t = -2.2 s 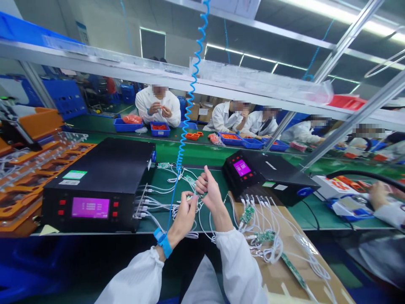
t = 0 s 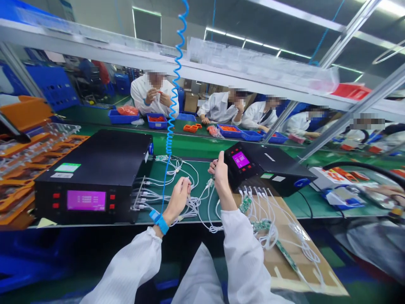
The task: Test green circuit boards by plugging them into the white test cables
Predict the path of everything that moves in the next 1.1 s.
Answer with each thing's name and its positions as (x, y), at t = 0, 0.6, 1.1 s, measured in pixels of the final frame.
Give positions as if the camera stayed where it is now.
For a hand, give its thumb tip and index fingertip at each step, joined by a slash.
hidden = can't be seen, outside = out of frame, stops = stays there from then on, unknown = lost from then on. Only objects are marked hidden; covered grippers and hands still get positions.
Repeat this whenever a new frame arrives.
white test cables: (190, 203) (191, 202) (187, 191)
left hand: (192, 176)/(192, 186) (199, 170)/(196, 182) (184, 169)/(185, 175)
right hand: (222, 147)/(214, 163) (200, 143)/(203, 157) (177, 147)/(185, 149)

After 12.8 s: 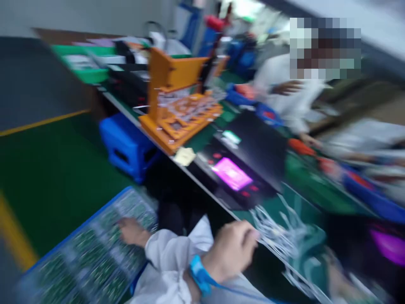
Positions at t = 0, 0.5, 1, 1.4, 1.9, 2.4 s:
white test cables: (282, 236) (298, 247) (299, 248) (285, 241) stops
small green circuit board: hidden (293, 170) (302, 167) (310, 165) hidden hidden
left hand: (260, 233)/(262, 241) (311, 223)/(305, 216) (316, 258)/(307, 253) (306, 191)/(297, 186) (298, 174)/(299, 176) (294, 179)/(294, 185)

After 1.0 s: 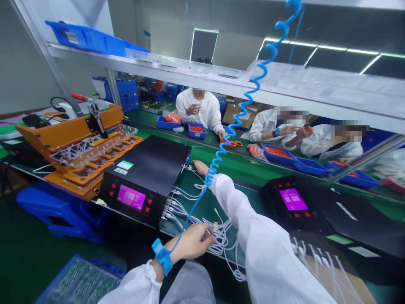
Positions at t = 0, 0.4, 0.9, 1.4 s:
left hand: (216, 239)/(215, 239) (208, 184)/(206, 181) (198, 172)/(202, 173) (199, 177)/(204, 181)

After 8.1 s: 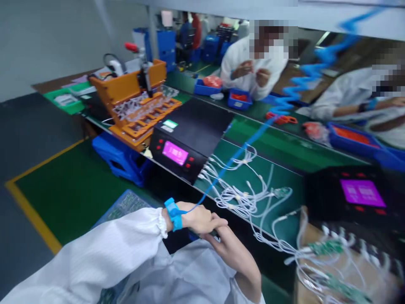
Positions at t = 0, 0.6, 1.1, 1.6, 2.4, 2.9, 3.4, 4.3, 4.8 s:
stack of green circuit boards: hidden (259, 200) (269, 179) (278, 162) (280, 165) (282, 168) (284, 168) (283, 167) (285, 170)
white test cables: (235, 199) (235, 199) (235, 199) (234, 199) (244, 196) stops
left hand: (230, 221)/(206, 232) (277, 211)/(266, 210) unknown
right hand: (202, 233)/(200, 232) (261, 199)/(262, 198) (277, 197)/(275, 197) (257, 200)/(261, 192) (282, 193)/(266, 189) (282, 188)/(271, 191) (282, 188)/(270, 190) (284, 189)/(264, 187) (282, 186)/(264, 188)

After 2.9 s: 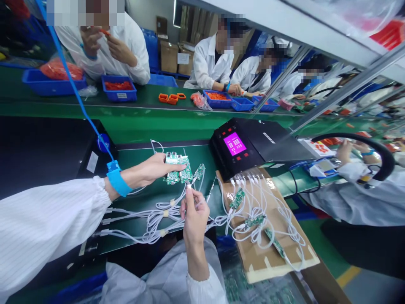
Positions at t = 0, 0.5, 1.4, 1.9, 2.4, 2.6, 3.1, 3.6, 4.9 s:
stack of green circuit boards: (178, 168) (178, 168) (178, 166) (182, 168) (185, 169) (186, 170) (190, 189) (189, 189) (192, 195)
left hand: (190, 170)/(182, 168) (191, 172)/(177, 168) (190, 170)/(171, 164) unknown
right hand: (188, 189)/(185, 192) (189, 187)/(184, 190) (190, 187)/(178, 191) (187, 186)/(178, 193) (197, 205)/(192, 197) (192, 214)/(188, 204) (192, 203)/(193, 199) (194, 201)/(193, 197) (199, 197)/(197, 197)

